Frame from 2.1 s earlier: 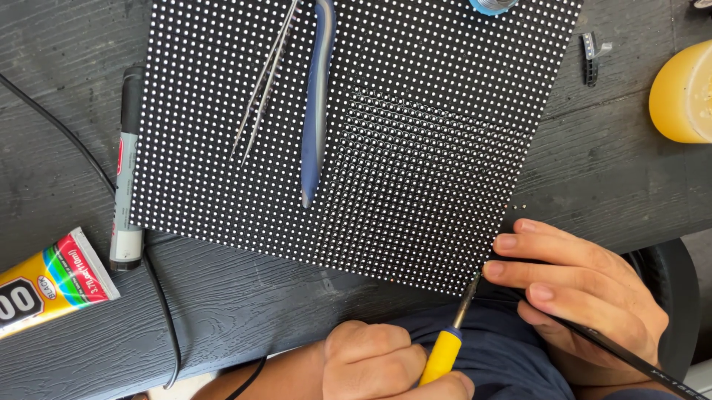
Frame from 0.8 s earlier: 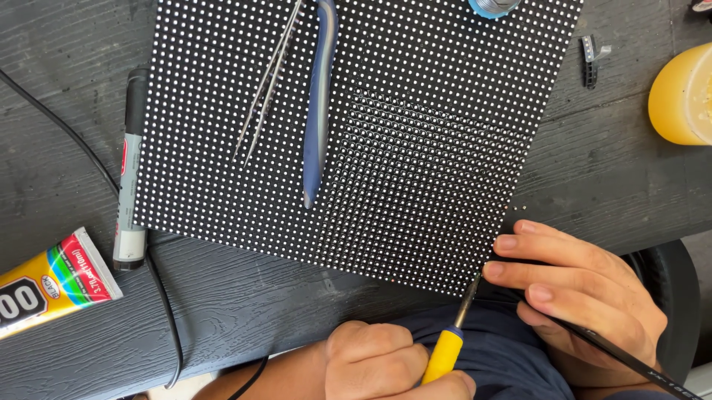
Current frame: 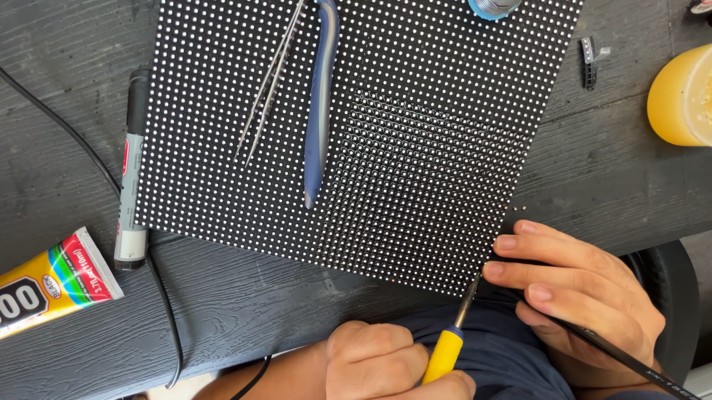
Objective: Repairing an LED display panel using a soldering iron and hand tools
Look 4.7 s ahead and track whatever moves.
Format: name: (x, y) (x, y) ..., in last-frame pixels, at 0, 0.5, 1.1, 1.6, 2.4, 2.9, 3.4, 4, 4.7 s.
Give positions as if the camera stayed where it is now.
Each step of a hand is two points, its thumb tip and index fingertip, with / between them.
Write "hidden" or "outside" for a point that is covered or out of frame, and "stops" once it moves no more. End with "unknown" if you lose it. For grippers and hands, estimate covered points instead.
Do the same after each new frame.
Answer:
black tweezers: (605, 344) (604, 343) (605, 345) (627, 338) (634, 337) (628, 340) (627, 341) (629, 343) (625, 350)
left hand: (442, 354)/(459, 379) (439, 347)/(456, 381) (443, 349)/(460, 386) (454, 357)/(465, 381) (460, 359)/(464, 373) (458, 363)/(468, 378) (456, 349)/(471, 376) (461, 350)/(475, 376) (458, 359)/(470, 373)
right hand: (527, 309)/(532, 292) (527, 308)/(532, 291) (526, 308)/(530, 291) (550, 318)/(555, 293) (541, 308)/(550, 291) stops

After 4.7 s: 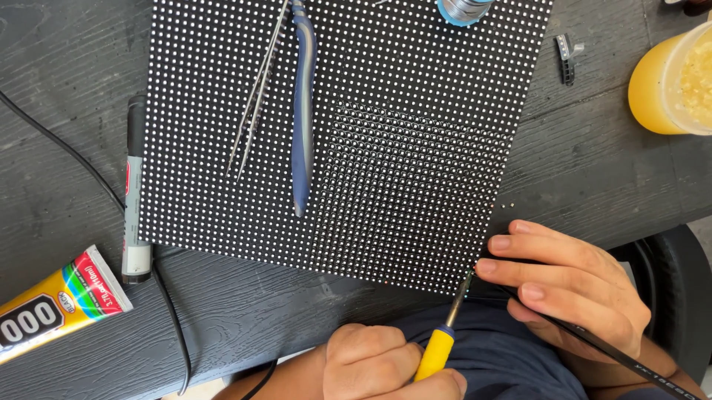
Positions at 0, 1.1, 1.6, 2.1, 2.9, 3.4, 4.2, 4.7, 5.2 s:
left hand: (441, 359)/(454, 372) (437, 369)/(448, 382) (433, 376)/(444, 379) (444, 365)/(454, 379) (444, 353)/(458, 376) (443, 359)/(457, 376) (439, 355)/(456, 375) (441, 359)/(457, 373) (434, 366)/(451, 382)

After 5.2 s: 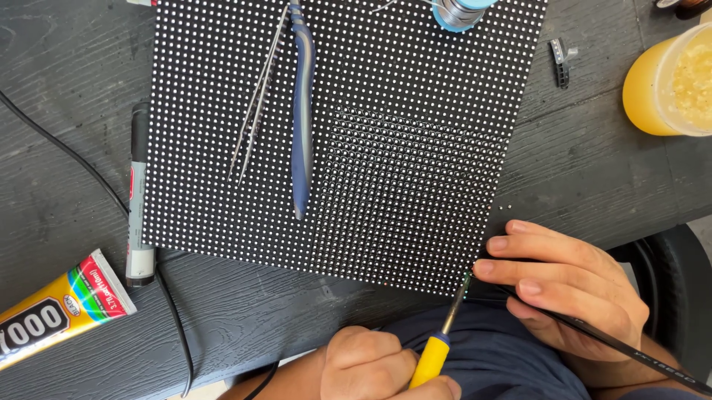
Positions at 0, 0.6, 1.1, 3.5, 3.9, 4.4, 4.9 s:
yellow and blue soldering iron: (431, 361) (426, 364) (424, 362) (445, 372) stops
black tweezers: (601, 336) (600, 333) (624, 318) (612, 323) stops
left hand: (433, 364)/(449, 380) (430, 374)/(446, 380) (423, 384)/(445, 384) outside/(464, 388) outside/(464, 384) stops
right hand: (518, 305)/(523, 291) (522, 311)/(529, 286) (548, 298)/(548, 283) (529, 303)/(528, 286) stops

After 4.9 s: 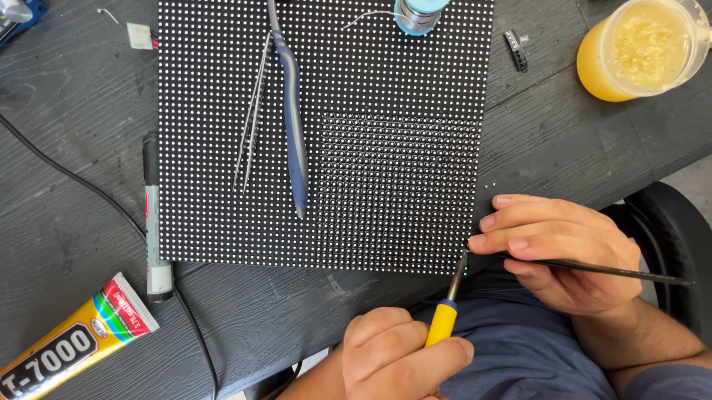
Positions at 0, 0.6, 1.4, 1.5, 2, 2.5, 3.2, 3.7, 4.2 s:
yellow and blue soldering iron: (441, 327) (439, 328) (437, 333) (437, 333) (434, 332) (420, 328) (415, 335) (425, 329) (416, 317)
black tweezers: (590, 267) (587, 268) (589, 270) (589, 271) (589, 271) (609, 262) (603, 266) (592, 267) (594, 266)
left hand: (440, 391)/(463, 343) (438, 399)/(461, 346) (433, 370)/(462, 350) (432, 367)/(462, 350) (429, 363)/(458, 351) (416, 352)/(435, 354) (419, 348)/(437, 354) (413, 330)/(432, 344) (421, 337)/(431, 341)
right hand: (515, 263)/(514, 249) (513, 262)/(512, 248) (514, 264)/(512, 250) (514, 266)/(511, 251) (513, 265)/(512, 253) (540, 264)/(534, 246) (535, 264)/(534, 250) (520, 260)/(524, 243) (532, 267)/(531, 245)

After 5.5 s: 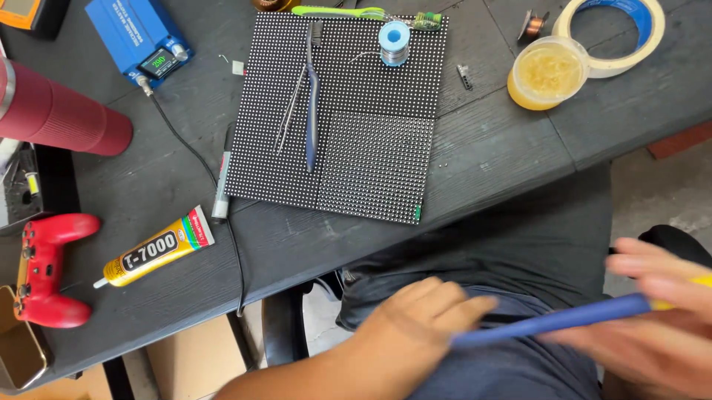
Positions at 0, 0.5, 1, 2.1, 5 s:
yellow and blue soldering iron: (634, 303) (599, 265) (498, 266) (471, 210) (497, 177)
black tweezers: (417, 329) (353, 188) (365, 182) (210, 99) hidden
black LED display panel: (333, 111) (333, 111) (333, 111) (336, 110) (335, 87)
blue and grey toothbrush: (313, 97) (313, 97) (313, 97) (313, 97) (313, 63)
left hand: (460, 334)/(487, 309) (372, 201)/(395, 216) (386, 176)/(392, 160) (278, 178)/(232, 110) unknown
right hand: (565, 316)/(602, 298) (589, 312)/(580, 264) (466, 304)/(468, 290) (416, 218)/(421, 205) (447, 198)/(471, 174)

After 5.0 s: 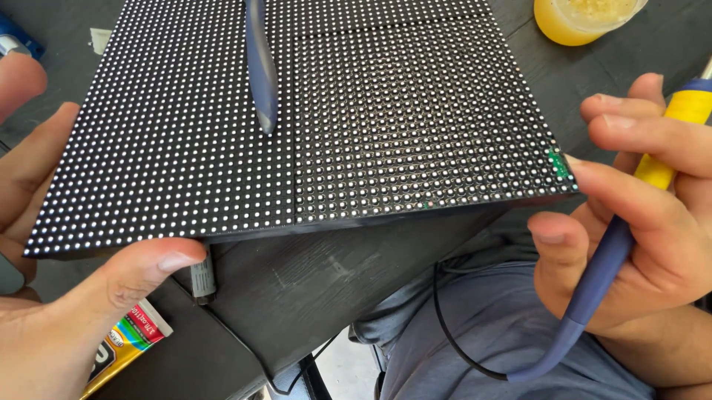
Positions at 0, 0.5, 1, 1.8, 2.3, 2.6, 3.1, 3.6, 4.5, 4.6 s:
yellow and blue soldering iron: (652, 176) (657, 176) (621, 195) (616, 243) (633, 246) (572, 282) (565, 274) (564, 281) (570, 273) (570, 273)
black tweezers: hidden hidden (19, 234) (304, 182) (448, 156) (470, 176) (477, 186) (482, 176) (486, 186) (485, 187)
black LED display panel: (303, 67) (301, 65) (302, 58) (402, 50) stops
blue and grey toothbrush: (255, 28) (254, 25) (258, 37) (362, 18) stops
right hand: (557, 224)/(576, 171) (564, 227)/(580, 173) (533, 247)/(542, 196) (576, 276)/(579, 265) (652, 312)/(638, 283) (596, 329)/(542, 311) (599, 322)/(550, 300) (581, 332)/(548, 307) (604, 311)/(568, 316) (603, 313)/(586, 319)

